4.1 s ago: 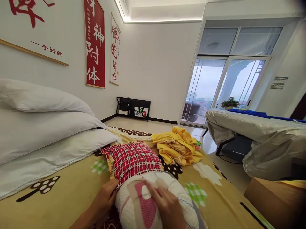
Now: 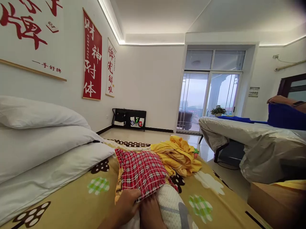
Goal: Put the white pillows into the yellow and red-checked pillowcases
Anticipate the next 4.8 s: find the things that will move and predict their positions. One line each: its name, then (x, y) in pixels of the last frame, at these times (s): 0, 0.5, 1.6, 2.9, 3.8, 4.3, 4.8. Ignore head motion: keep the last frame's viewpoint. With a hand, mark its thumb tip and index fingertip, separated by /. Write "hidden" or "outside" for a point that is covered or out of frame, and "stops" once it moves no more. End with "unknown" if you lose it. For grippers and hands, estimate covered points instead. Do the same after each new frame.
white pillow with pink and grey pattern: (160, 207) (149, 208) (152, 215) (138, 215) (140, 216) (136, 216) (148, 215)
left hand: (137, 197)/(137, 203) (134, 191)/(139, 188) (130, 189)/(132, 193) (105, 212)/(106, 215) (157, 177)/(157, 177) (156, 196)/(158, 196) (115, 190)/(118, 189)
right hand: (139, 201)/(135, 192) (175, 222)/(173, 195) outside/(133, 223) (147, 201)/(140, 196) (162, 224)/(153, 196) (157, 204)/(151, 192) outside/(127, 211)

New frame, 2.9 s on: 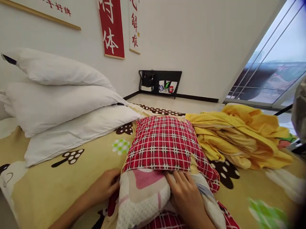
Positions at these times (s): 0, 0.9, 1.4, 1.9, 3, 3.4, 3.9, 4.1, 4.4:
red-checked pillowcase with dog print: (165, 148) (167, 152) (168, 153) (169, 151) (166, 148) (171, 152) (161, 147) (162, 147) (169, 152)
white pillow with pink and grey pattern: (160, 194) (163, 200) (158, 193) (176, 214) (185, 189) (178, 202) (159, 185) stops
left hand: (121, 179)/(124, 181) (197, 164)/(195, 162) (194, 195)/(196, 194) (133, 162)/(137, 160) (130, 184)/(129, 190) (140, 187)/(153, 175) (206, 170)/(206, 172) (213, 195)/(212, 197) (202, 195)/(207, 189)
right hand: (174, 183)/(164, 174) (196, 224)/(185, 186) (190, 194)/(181, 175) (154, 221)/(145, 200) (157, 180)/(154, 170) (206, 225)/(216, 188) (183, 203)/(180, 181) unknown

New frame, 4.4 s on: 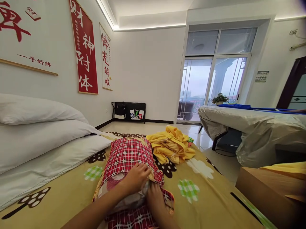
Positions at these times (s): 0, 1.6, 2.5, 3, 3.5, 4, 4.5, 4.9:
red-checked pillowcase with dog print: (131, 162) (131, 168) (130, 194) (132, 187) (136, 177) (134, 181) stops
white pillow with pink and grey pattern: (125, 190) (141, 178) (135, 175) (136, 184) (134, 181) (132, 177) (130, 174) hidden
left hand: (147, 179)/(150, 176) (121, 182)/(128, 166) (103, 197)/(107, 198) (104, 216)/(100, 215) (120, 174)/(117, 181) (117, 181)/(111, 184) (106, 179)/(106, 181) (108, 172)/(106, 180)
right hand: (145, 189)/(144, 183) (130, 202)/(126, 203) (162, 187)/(161, 175) (148, 198)/(163, 197) (155, 174)/(151, 177) (155, 178)/(152, 176) (158, 170)/(157, 168) (161, 166)/(159, 169)

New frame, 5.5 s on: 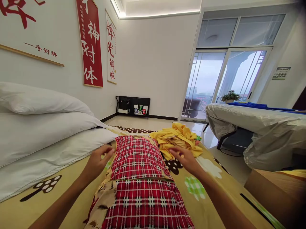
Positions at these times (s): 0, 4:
red-checked pillowcase with dog print: (141, 181) (153, 187)
left hand: (117, 150)/(116, 154) (111, 185)/(113, 173)
right hand: (169, 151)/(166, 151) (210, 201)/(206, 196)

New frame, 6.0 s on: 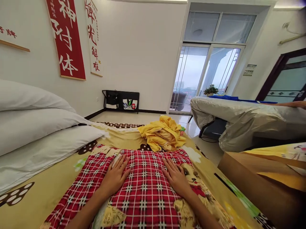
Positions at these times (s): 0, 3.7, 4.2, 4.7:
red-checked pillowcase with dog print: (143, 188) (140, 178) (141, 181) (142, 184)
left hand: (131, 169)/(131, 157) (97, 144)/(93, 147) unknown

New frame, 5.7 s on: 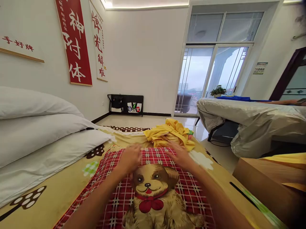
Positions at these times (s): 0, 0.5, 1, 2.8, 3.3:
red-checked pillowcase with dog print: (148, 188) (149, 183) (148, 176) (156, 130) hidden
right hand: (168, 154)/(168, 147) (172, 157)/(172, 158) (190, 159)/(194, 157) (246, 107)/(238, 113) unknown

